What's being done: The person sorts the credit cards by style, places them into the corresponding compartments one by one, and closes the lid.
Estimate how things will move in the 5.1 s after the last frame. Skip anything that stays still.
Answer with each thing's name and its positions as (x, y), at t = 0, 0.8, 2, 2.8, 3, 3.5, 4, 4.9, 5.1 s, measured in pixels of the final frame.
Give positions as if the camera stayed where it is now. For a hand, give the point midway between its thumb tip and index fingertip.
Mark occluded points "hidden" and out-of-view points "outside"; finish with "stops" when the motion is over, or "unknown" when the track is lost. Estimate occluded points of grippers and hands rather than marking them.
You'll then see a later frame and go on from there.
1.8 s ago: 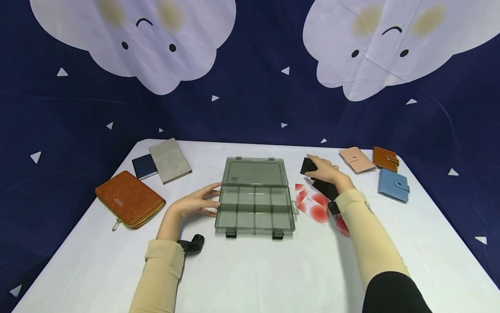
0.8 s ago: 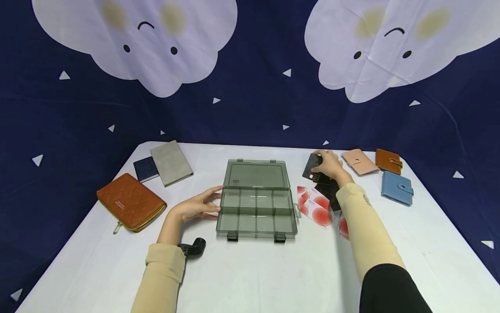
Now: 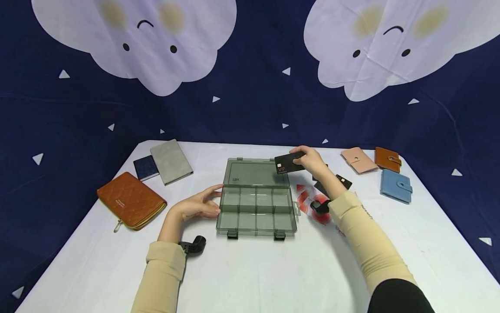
black credit card: (290, 163) (245, 195) (238, 202) stops
black credit card: hidden (320, 172) (320, 172) (318, 170) (319, 171) (316, 168) (290, 171) (272, 199) (272, 200)
right hand: (293, 156) (253, 187) (254, 185) (321, 172) (322, 176) (320, 171) (300, 168) (279, 195) (279, 197)

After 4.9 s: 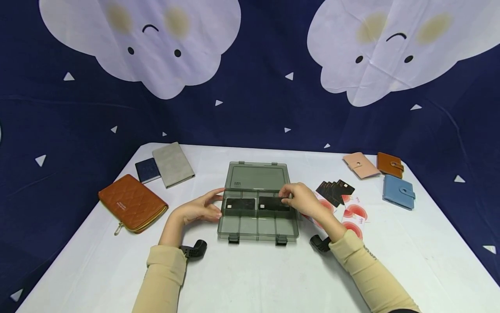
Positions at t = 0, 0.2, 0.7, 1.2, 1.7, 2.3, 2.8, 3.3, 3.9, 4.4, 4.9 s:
black credit card: (337, 193) (337, 193) (337, 193) (336, 194) (336, 191) (322, 181) (309, 174) (275, 172) (244, 188) (240, 203) (241, 205)
right hand: (281, 199) (281, 201) (294, 191) (330, 187) (338, 192) (326, 177) (316, 176) (284, 172) (253, 183) (252, 196) (252, 196)

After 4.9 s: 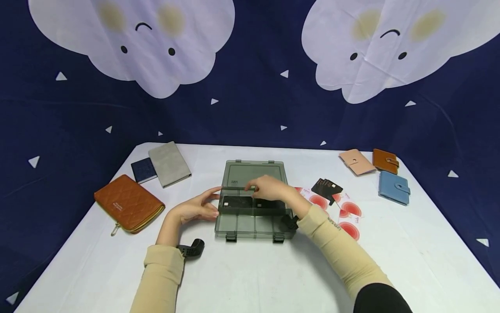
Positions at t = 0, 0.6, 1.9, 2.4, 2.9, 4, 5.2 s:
black credit card: (332, 190) hidden (322, 179) (321, 176) (319, 172) (271, 196) (270, 205)
black credit card: (325, 187) hidden (319, 184) (318, 181) (316, 178) (316, 178) hidden
right hand: (248, 194) (298, 179) (331, 172) (332, 167) (329, 164) (274, 189) (295, 175)

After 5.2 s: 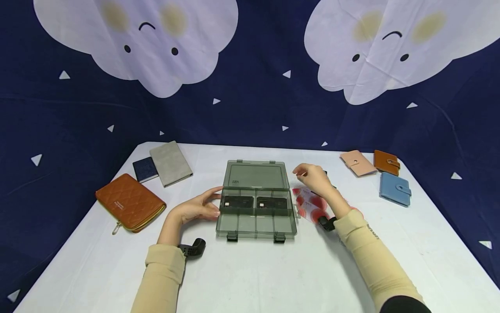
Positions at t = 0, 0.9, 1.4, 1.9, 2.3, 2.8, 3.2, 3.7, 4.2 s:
black credit card: hidden (316, 179) (308, 172) (282, 167) (260, 172) (241, 193) (238, 202) stops
right hand: (297, 175) (322, 182) (314, 175) (292, 166) (271, 169) (252, 187) (250, 194) (248, 195) (286, 182)

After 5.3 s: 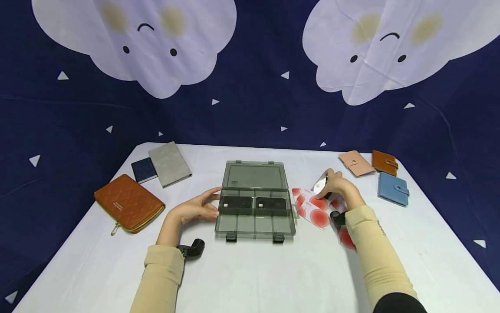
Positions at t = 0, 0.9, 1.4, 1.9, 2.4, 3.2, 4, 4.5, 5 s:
black credit card: (321, 185) (313, 173) (282, 174) (271, 194) (273, 202) stops
red and white credit card: (315, 201) (315, 201) (315, 201) (315, 201) (315, 201) (315, 201) (313, 200) (312, 195) (298, 181)
right hand: (322, 187) (317, 165) (286, 165) (269, 189) (266, 196) (291, 183) (319, 202) (319, 195) (306, 179)

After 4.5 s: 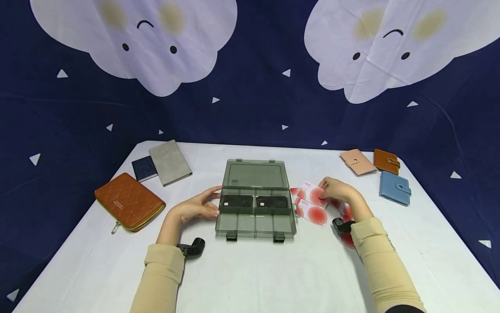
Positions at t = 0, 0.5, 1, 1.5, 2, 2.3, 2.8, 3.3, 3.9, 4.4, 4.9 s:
red and white credit card: (313, 195) (299, 180) (257, 196) (240, 221) (236, 222) stops
red and white credit card: (312, 213) (312, 213) (312, 213) (312, 213) (312, 213) (312, 213) (312, 213) (315, 209) (318, 190) (303, 182) (278, 210)
right hand: (320, 194) (307, 179) (268, 192) (252, 214) (247, 219) (250, 216) (301, 199) (318, 207) (324, 189) (307, 177) (283, 205)

